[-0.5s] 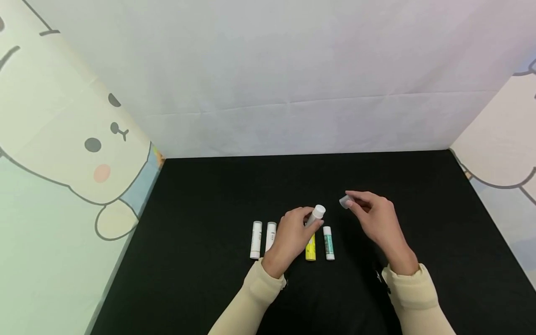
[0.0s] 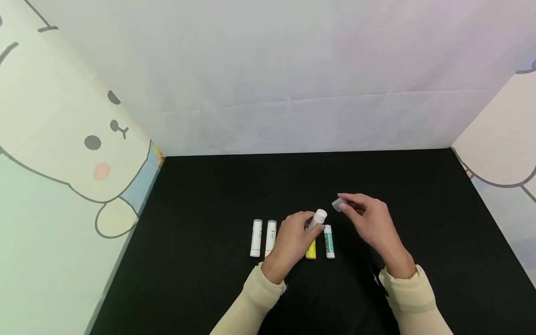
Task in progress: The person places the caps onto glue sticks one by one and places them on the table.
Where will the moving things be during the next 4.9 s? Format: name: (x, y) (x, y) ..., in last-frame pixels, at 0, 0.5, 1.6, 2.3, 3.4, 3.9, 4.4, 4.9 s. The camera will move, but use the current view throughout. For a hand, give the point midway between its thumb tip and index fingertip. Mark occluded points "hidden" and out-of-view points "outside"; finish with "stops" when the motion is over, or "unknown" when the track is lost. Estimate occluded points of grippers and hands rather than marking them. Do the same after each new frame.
white glue stick: (317, 221) (315, 225) (312, 233) (311, 236) (311, 241) (312, 241) (317, 239) (324, 243)
translucent glue stick cap: (338, 205) (331, 212) (322, 222) (319, 227) (320, 232) (322, 232) (325, 228) (332, 227)
left hand: (324, 225) (324, 230) (322, 237) (323, 242) (324, 247) (325, 248) (329, 242) (333, 243)
right hand: (343, 203) (335, 210) (324, 222) (320, 228) (320, 234) (321, 234) (324, 229) (330, 225)

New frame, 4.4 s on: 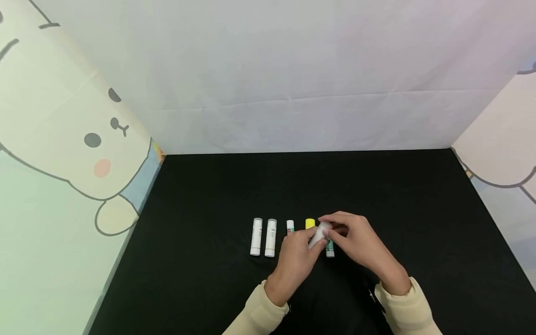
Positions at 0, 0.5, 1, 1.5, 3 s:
white glue stick: (317, 238) (324, 242) (338, 244) (348, 242) (347, 240)
translucent glue stick cap: (325, 227) (332, 226) (343, 224) (351, 220) (346, 227)
left hand: (329, 241) (333, 242) (342, 247) (354, 247) (355, 250)
right hand: (324, 228) (330, 224) (342, 222) (352, 221) (347, 231)

